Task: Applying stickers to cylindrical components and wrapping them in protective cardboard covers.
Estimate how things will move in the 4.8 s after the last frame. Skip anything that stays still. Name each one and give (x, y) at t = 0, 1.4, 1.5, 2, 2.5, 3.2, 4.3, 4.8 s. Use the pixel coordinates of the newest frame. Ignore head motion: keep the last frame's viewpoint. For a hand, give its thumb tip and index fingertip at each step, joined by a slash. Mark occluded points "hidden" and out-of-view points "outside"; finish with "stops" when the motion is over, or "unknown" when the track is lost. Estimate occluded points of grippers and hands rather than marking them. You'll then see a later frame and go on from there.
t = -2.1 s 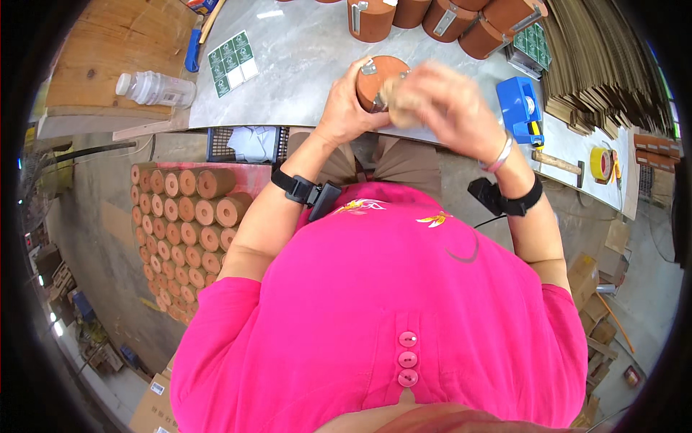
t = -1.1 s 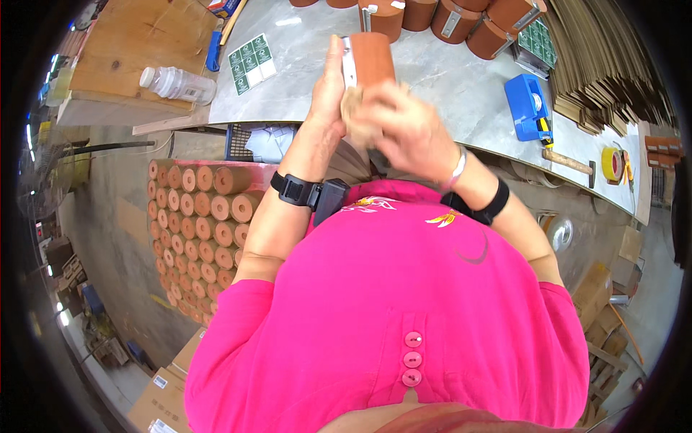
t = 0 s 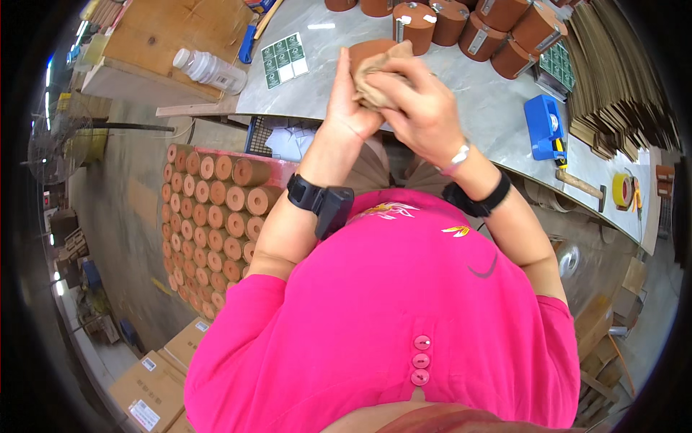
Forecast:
terracotta cylinder with metal strips: (370, 56) (398, 91) (398, 90) (385, 85) (387, 88) (394, 80) (416, 78) (416, 78)
beige wiping cloth: (378, 79) (410, 50) (427, 36) (430, 83) (403, 73) (414, 100) (489, 96) (489, 96)
sheet of green stickers: (284, 60) (284, 60) (284, 60) (284, 60) (284, 60) (284, 60) (318, 90) (336, 143)
left hand: (339, 48)/(382, 50) (370, 61)/(399, 68) (368, 64)/(403, 71) (341, 63)/(391, 68) (375, 62)/(397, 67) (359, 60)/(402, 67) (316, 131)/(319, 108) (348, 157)/(351, 167)
right hand: (383, 99)/(373, 81) (396, 52)/(401, 41) (421, 38)/(424, 28) (419, 85)/(432, 73) (399, 87)/(397, 76) (407, 111)/(414, 89) (423, 137)/(426, 113) (377, 114)/(368, 94)

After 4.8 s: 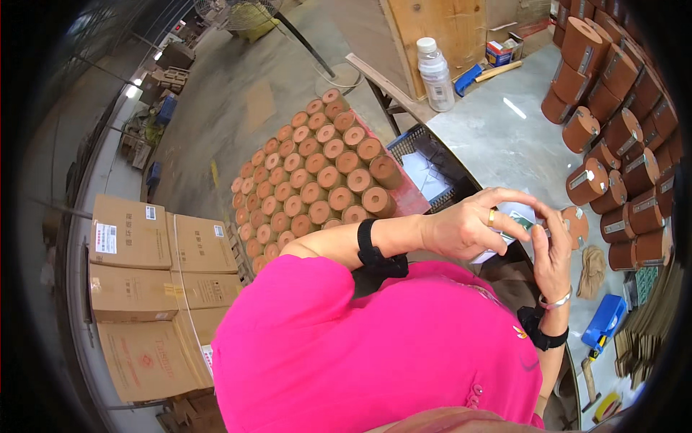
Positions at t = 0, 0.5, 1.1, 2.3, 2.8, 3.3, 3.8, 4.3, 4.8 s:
terracotta cylinder with metal strips: (574, 226) (574, 226) (574, 226) (574, 226) (574, 226) (574, 226) (574, 226) (574, 237) (573, 247)
sheet of green stickers: (508, 229) (518, 236) (526, 226) (488, 155) (481, 127) stops
single green sticker: hidden hidden (547, 205) (579, 219) (556, 225) (543, 218) (574, 259) (578, 275) (570, 246)
left hand: (496, 241)/(494, 250) (512, 188)/(522, 157) (525, 222)/(533, 204) (494, 148)/(499, 137) (541, 199)/(533, 205) (540, 209)/(537, 214) (542, 236)/(549, 209) (574, 229)/(572, 212) (572, 213)/(572, 223)
right hand: (535, 228)/(538, 209) (541, 233)/(541, 236) (542, 230)/(554, 222) (581, 233)/(585, 234) (563, 232)/(567, 233) (540, 237)/(549, 237) (577, 260)/(576, 264) (582, 277)/(579, 279) (578, 246)/(572, 251)

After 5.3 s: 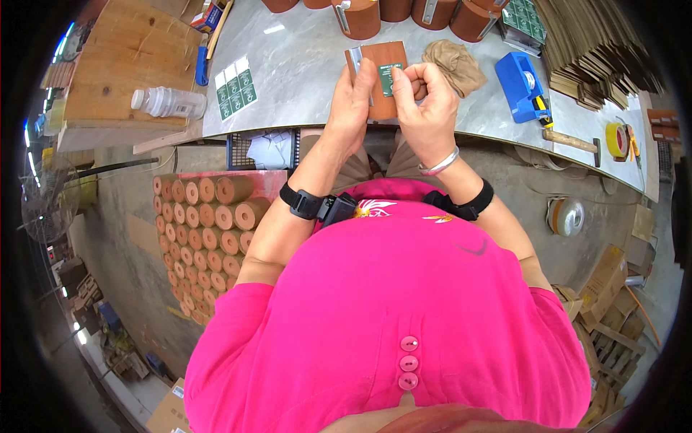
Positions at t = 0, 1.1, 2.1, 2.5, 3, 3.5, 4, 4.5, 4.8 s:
terracotta cylinder with metal strips: (377, 80) (310, 101) (307, 101) (317, 127) (324, 87) (365, 85) (369, 85) (359, 74) (364, 71)
single green sticker: (390, 80) (300, 101) (300, 125) (312, 127) hidden hidden hidden hidden hidden
brown cardboard wrapping strip: hidden hidden outside (346, 88) (361, 98) (362, 109) (362, 110) (353, 92) (352, 90)
left hand: (366, 59)/(384, 60) (296, 99)/(322, 83) (287, 126)/(326, 63) (308, 128)/(326, 105) (340, 109)/(312, 67) (371, 111)/(349, 62) (373, 101)/(353, 62) (365, 79)/(361, 62) (359, 73)/(361, 60)

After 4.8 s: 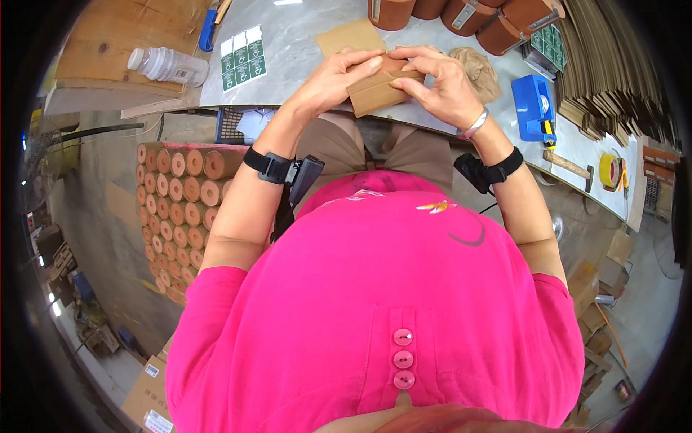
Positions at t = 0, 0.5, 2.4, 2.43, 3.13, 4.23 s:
terracotta cylinder with metal strips: (387, 67) (376, 74) (357, 57) (357, 57) (385, 65) (415, 87)
brown cardboard wrapping strip: (369, 83) (373, 83) (351, 59) (351, 60) (389, 77) (408, 93)
left hand: (378, 67)/(380, 53) (379, 94)/(367, 64) (309, 70)/(311, 68) (309, 77)/(311, 75) (404, 95)/(390, 50) (409, 116)/(396, 60)
right hand: (397, 82)/(403, 75) (396, 84)/(408, 75) (361, 86)/(350, 40) (360, 85)/(349, 38) (386, 76)/(384, 43) (395, 114)/(413, 76)

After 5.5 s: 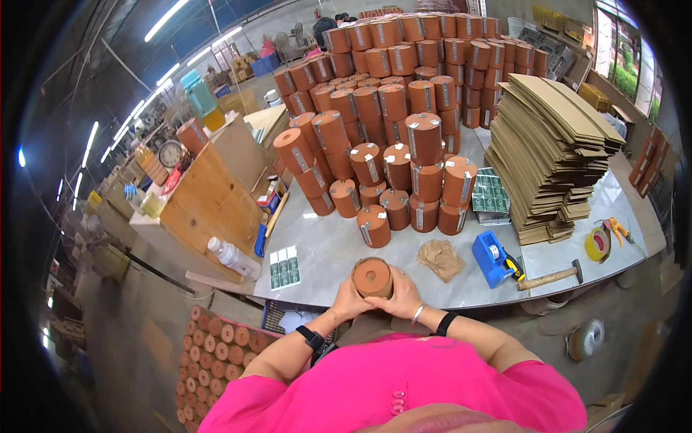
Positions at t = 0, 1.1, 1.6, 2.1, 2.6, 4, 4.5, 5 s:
terracotta cylinder with metal strips: (372, 278) (377, 274) (378, 278) (402, 300) (415, 291) (473, 238) (480, 246) (476, 241)
brown cardboard wrapping strip: (373, 286) (378, 282) (378, 285) (402, 302) (415, 291) (473, 238) (480, 246) (476, 241)
left hand: (382, 300)/(371, 269) (388, 297)/(376, 266) (386, 301)/(377, 269) (393, 304)/(403, 289) (399, 312)/(414, 277) (475, 234)/(479, 226) (483, 239)/(487, 239) (479, 233)/(481, 237)
right hand: (368, 300)/(382, 265) (371, 295)/(383, 266) (372, 299)/(384, 268) (403, 297)/(406, 274) (415, 301)/(437, 260) (479, 282)/(496, 276) (481, 289)/(498, 281) (491, 262)/(486, 276)

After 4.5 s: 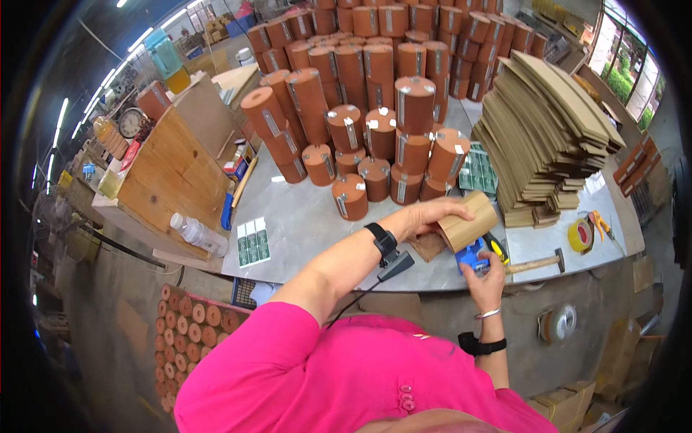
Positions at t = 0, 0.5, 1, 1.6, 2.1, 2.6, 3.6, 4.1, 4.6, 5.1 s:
terracotta cylinder with metal strips: (467, 221) (463, 216) (462, 215) (459, 226) (449, 229) (400, 245) (269, 339) (269, 319) (276, 343) hidden
brown cardboard wrapping strip: (467, 221) (463, 216) (462, 215) (459, 226) (449, 229) (400, 245) (264, 332) (269, 318) (276, 343) hidden
left hand: (472, 214)/(474, 213) (468, 208)/(467, 211) (466, 208)/(465, 214) (464, 234)/(465, 211) (452, 243)/(448, 204) (396, 235)/(405, 221) (250, 339)/(264, 327) (259, 328)/(262, 314) (260, 339)/(267, 327) (271, 282)/(273, 284)
right hand: (464, 265)/(481, 257) (475, 238)/(469, 252) (488, 263)/(483, 276) (472, 238)/(474, 243) (457, 230)/(467, 243) (402, 246)/(420, 214) (390, 252)/(387, 238) (396, 255)/(394, 244) (383, 268)/(381, 259) (380, 271)/(378, 266)

